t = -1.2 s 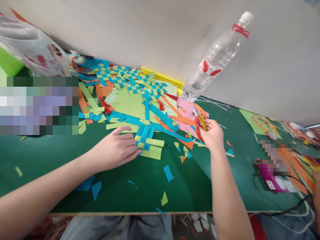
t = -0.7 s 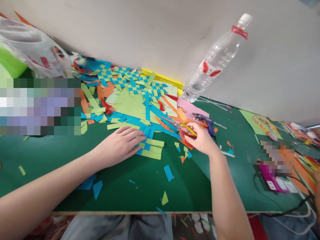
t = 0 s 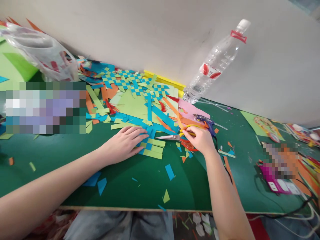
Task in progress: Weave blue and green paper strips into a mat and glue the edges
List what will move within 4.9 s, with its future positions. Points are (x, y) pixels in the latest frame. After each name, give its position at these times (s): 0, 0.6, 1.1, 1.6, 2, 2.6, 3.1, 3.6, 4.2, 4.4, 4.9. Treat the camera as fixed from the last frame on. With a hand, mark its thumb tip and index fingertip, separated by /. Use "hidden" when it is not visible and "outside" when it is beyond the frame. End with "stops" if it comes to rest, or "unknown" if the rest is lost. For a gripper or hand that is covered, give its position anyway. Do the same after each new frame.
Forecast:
scissors with yellow and red handles: (179, 137) (178, 139) (179, 139) (180, 138) (177, 140) (179, 139) (176, 140) (184, 139) (182, 140) (181, 141) (168, 154)
left hand: (144, 147)/(148, 137) (143, 146)/(153, 136) (143, 147)/(153, 137) (144, 147)/(153, 138) (144, 147)/(153, 138) (144, 147)/(152, 138) (143, 147)/(152, 138) (144, 147)/(151, 138) (144, 147)/(153, 138) (144, 144)/(152, 135) (138, 140)/(151, 139)
right hand: (184, 131)/(185, 133) (183, 131)/(184, 134) (184, 131)/(184, 135) (185, 130)/(185, 133) (182, 132)/(183, 135) (184, 131)/(185, 135) (181, 132)/(183, 135) (188, 132)/(189, 136) (187, 133)/(189, 136) (187, 133)/(188, 136) (172, 143)/(175, 146)

